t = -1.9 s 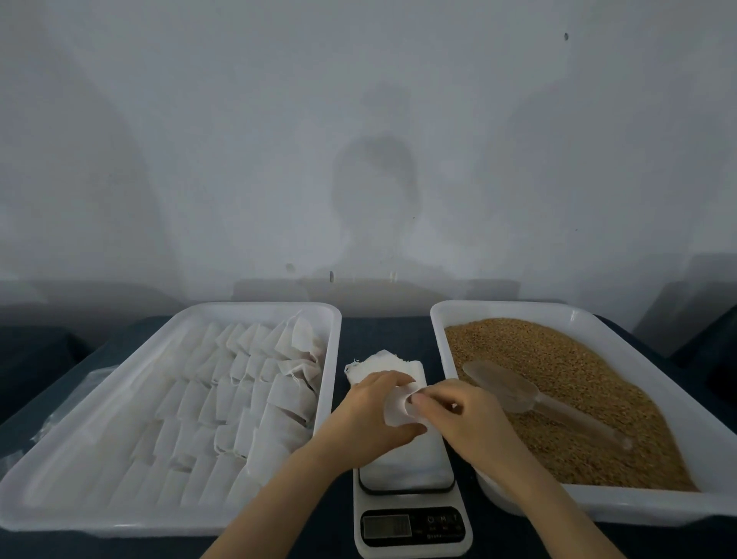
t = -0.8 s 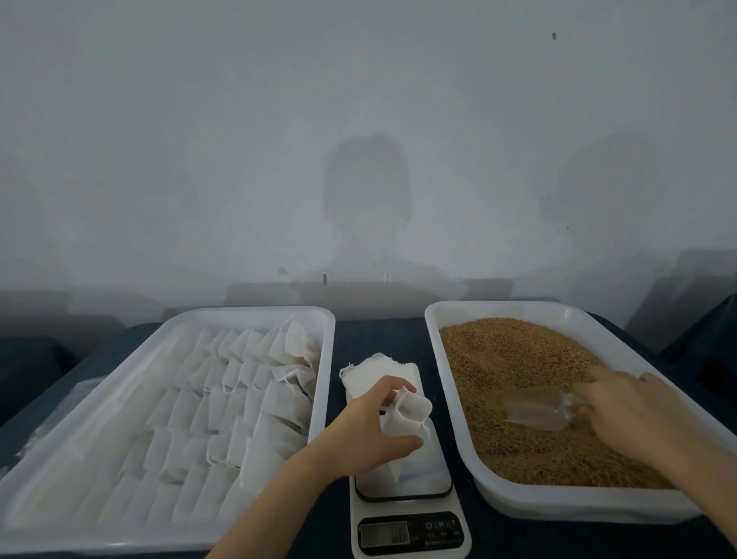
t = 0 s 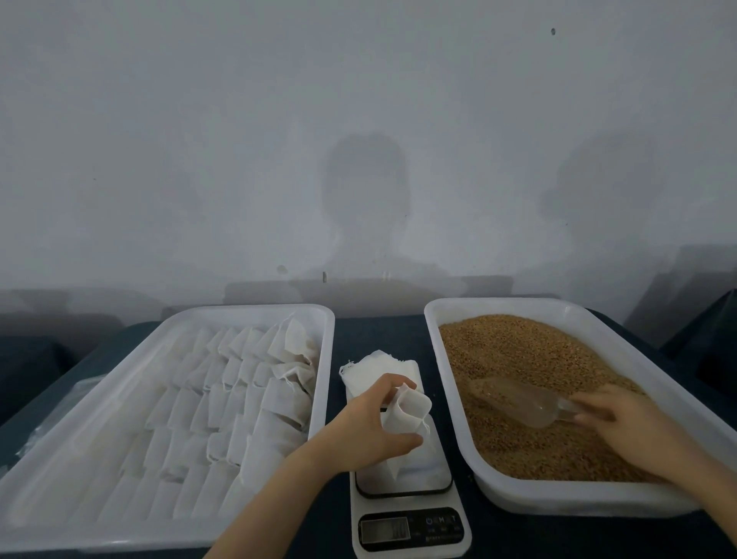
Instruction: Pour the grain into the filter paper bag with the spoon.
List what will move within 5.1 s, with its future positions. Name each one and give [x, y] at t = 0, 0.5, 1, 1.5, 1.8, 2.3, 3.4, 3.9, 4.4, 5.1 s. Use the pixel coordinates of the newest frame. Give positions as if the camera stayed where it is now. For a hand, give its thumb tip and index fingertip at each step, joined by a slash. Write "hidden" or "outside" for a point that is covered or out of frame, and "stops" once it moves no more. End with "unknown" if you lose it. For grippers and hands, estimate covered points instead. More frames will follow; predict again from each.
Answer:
clear plastic scoop: [548, 407] [553, 418] [536, 391] [497, 392] [490, 394] [479, 382] [430, 359] [409, 360] [499, 332] [573, 424]
left hand: [424, 436]/[417, 385] [419, 438]/[418, 380] [419, 437]/[419, 377] [424, 433]/[417, 381] [426, 435]/[417, 394] [428, 434]/[418, 395] [424, 424]/[408, 382] [419, 424]/[398, 378] [412, 420]/[398, 387] [415, 422]/[400, 388]
right hand: [574, 421]/[558, 409] [583, 433]/[566, 420] [576, 415]/[553, 388] [532, 395]/[506, 371] [521, 390]/[494, 369] [501, 369]/[478, 358] [443, 323]/[438, 332] [430, 324]/[417, 332] [558, 340]/[531, 316] [644, 449]/[587, 419]

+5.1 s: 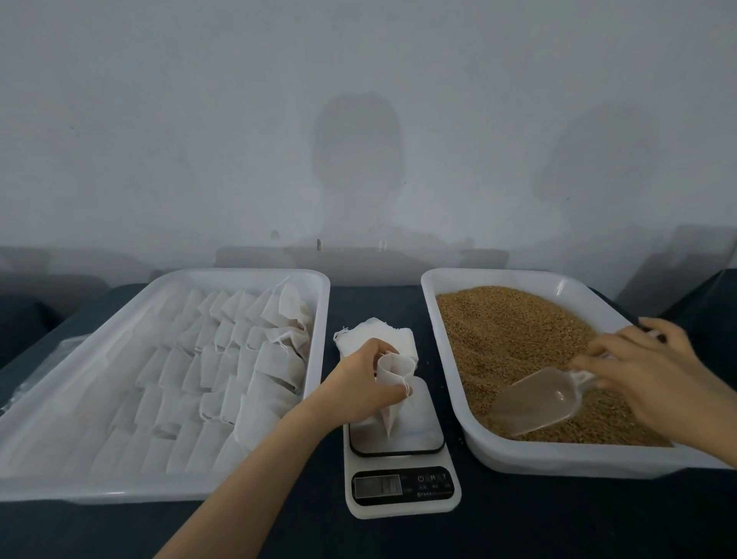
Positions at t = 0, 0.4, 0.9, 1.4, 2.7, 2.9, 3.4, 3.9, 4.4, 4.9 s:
clear plastic scoop: [567, 390] [557, 402] [564, 395] [567, 376] [459, 326] [452, 322] [445, 325] [464, 311] [571, 363] [549, 399]
right hand: [633, 415]/[581, 385] [586, 402]/[560, 383] [594, 402]/[571, 379] [598, 386]/[573, 357] [477, 305]/[451, 296] [472, 300]/[445, 295] [511, 304]/[466, 295] [523, 305]/[483, 287] [619, 373]/[586, 348] [576, 398]/[555, 379]

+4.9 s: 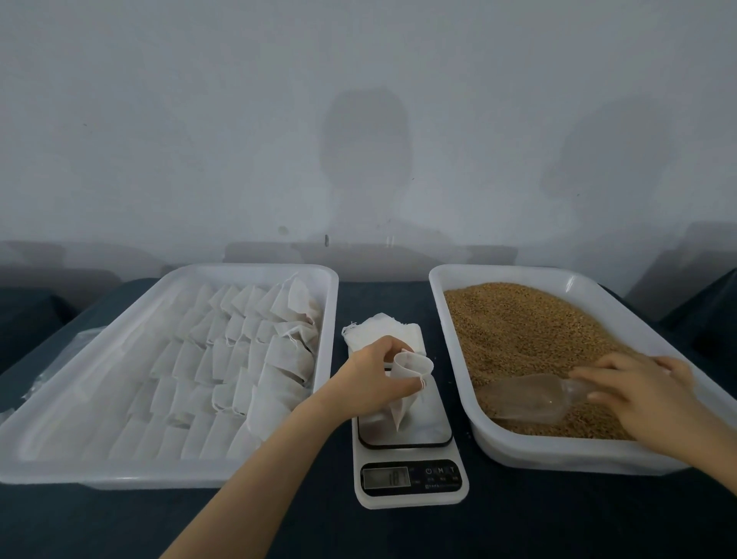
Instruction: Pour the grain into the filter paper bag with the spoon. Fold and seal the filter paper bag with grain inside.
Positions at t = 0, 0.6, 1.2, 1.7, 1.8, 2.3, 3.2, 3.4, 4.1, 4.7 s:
clear plastic scoop: [557, 394] [585, 390] [556, 354] [494, 328] [487, 327] [467, 316] [532, 348] [533, 370] stops
white filter paper bag: [408, 382] [406, 380] [408, 379] [408, 380] [409, 380] [409, 381] [411, 365] [409, 363] [404, 361] [407, 379]
left hand: [422, 377]/[411, 349] [422, 376]/[410, 348] [422, 375]/[410, 347] [423, 375]/[411, 346] [423, 375]/[411, 346] [424, 376]/[411, 346] [395, 336]/[396, 341] [396, 335]/[395, 341] [382, 336]/[386, 340] [390, 338]/[386, 352]
right hand: [585, 394]/[564, 375] [617, 396]/[594, 374] [587, 360]/[561, 336] [520, 318]/[495, 305] [512, 313]/[487, 301] [490, 297]/[462, 293] [557, 356]/[543, 345] [555, 379]/[545, 369] [426, 344]/[421, 341] [424, 349]/[417, 346]

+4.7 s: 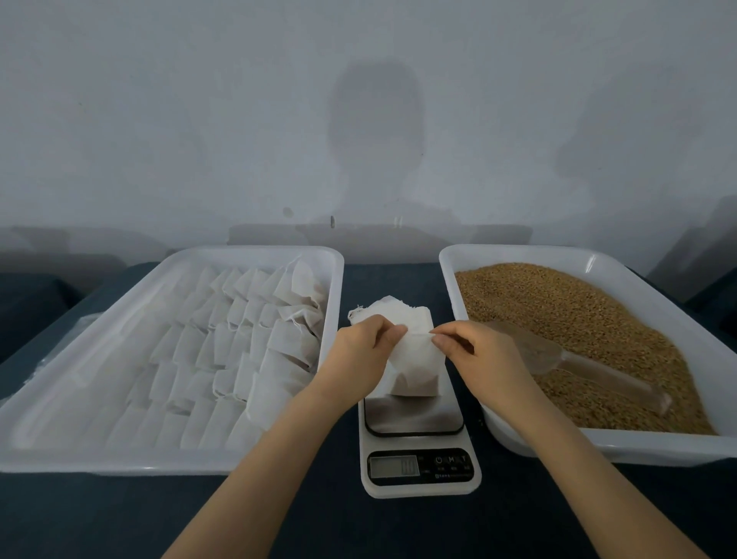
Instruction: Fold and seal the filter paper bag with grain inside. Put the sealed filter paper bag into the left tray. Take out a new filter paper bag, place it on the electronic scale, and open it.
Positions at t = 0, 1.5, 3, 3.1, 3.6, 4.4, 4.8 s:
white filter paper bag: [416, 364] [414, 364] hidden hidden [290, 335] stops
left hand: [398, 321]/[394, 336] [399, 318]/[391, 344] [319, 276]/[313, 269] [353, 281]/[355, 287] [371, 331]/[376, 323] [421, 337]/[417, 349] [422, 351]/[412, 340]
right hand: [435, 334]/[427, 330] [433, 342]/[427, 335] [470, 313]/[455, 311] [471, 313]/[458, 310] [473, 313]/[458, 310] [413, 355]/[413, 338] [408, 366]/[410, 343]

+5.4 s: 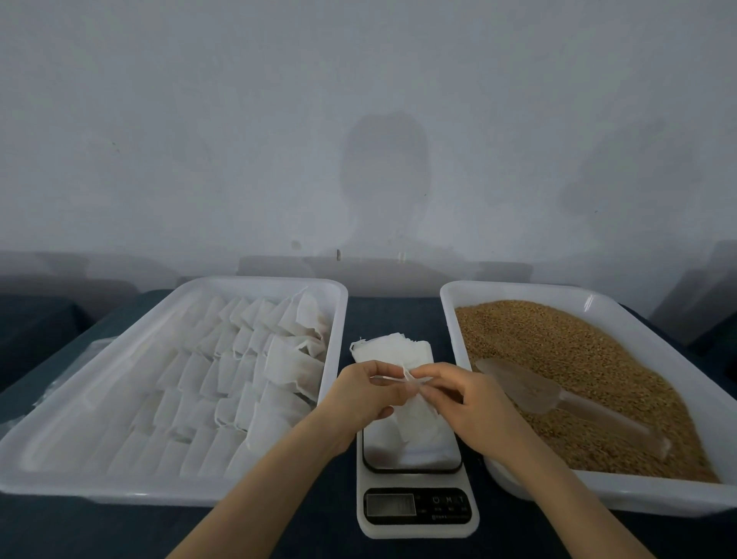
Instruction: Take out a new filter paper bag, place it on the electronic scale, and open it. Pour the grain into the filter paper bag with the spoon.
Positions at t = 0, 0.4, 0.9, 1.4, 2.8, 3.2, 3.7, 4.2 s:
clear plastic scoop: [553, 395] [553, 395] [553, 395] [553, 395] [553, 395] [553, 395] [577, 385] [669, 391]
white filter paper bag: [416, 409] [417, 402] [415, 375] [416, 372] [414, 390] [414, 397] stops
left hand: [417, 382]/[406, 373] [417, 381]/[403, 366] [430, 393]/[427, 359] [390, 362]/[388, 349] [436, 406]/[418, 363] [439, 418]/[423, 373] stops
right hand: [418, 388]/[407, 374] [432, 388]/[410, 387] [428, 391]/[421, 398] [436, 367]/[425, 378] [430, 370]/[421, 363] [550, 379]/[546, 360] [598, 399]/[593, 389] outside/[677, 380]

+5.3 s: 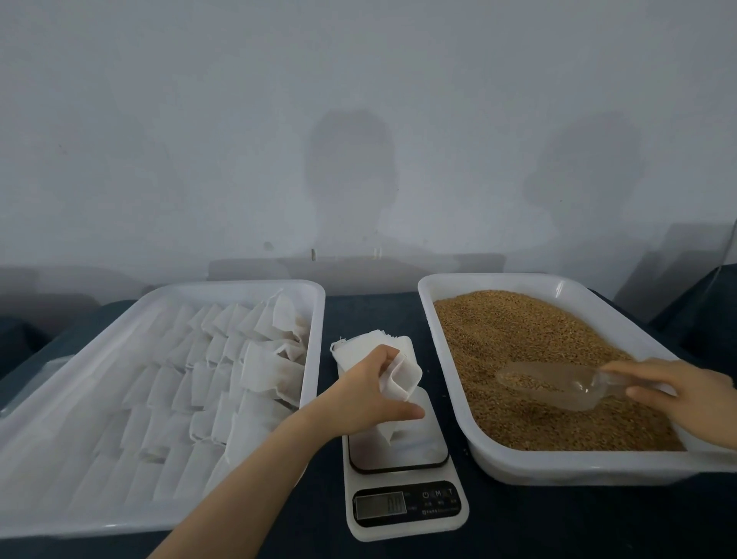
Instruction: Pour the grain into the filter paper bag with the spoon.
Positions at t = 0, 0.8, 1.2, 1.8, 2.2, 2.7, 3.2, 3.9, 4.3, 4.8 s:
clear plastic scoop: [591, 385] [481, 354] [482, 351] [469, 349] [461, 347] [455, 345] [446, 336] [430, 334] [561, 344] [527, 382]
left hand: [422, 407]/[405, 357] [422, 398]/[406, 354] [423, 392]/[401, 357] [427, 399]/[407, 361] [429, 402]/[408, 365] [427, 401]/[406, 365] [427, 396]/[401, 362] [415, 399]/[395, 357] stops
right hand: [621, 392]/[593, 361] [510, 350]/[483, 333] [512, 338]/[484, 329] [493, 327]/[464, 312] [485, 319]/[457, 311] [480, 314]/[455, 309] [473, 306]/[439, 300] [502, 309]/[447, 297] [618, 355]/[563, 323] [562, 386]/[530, 360]

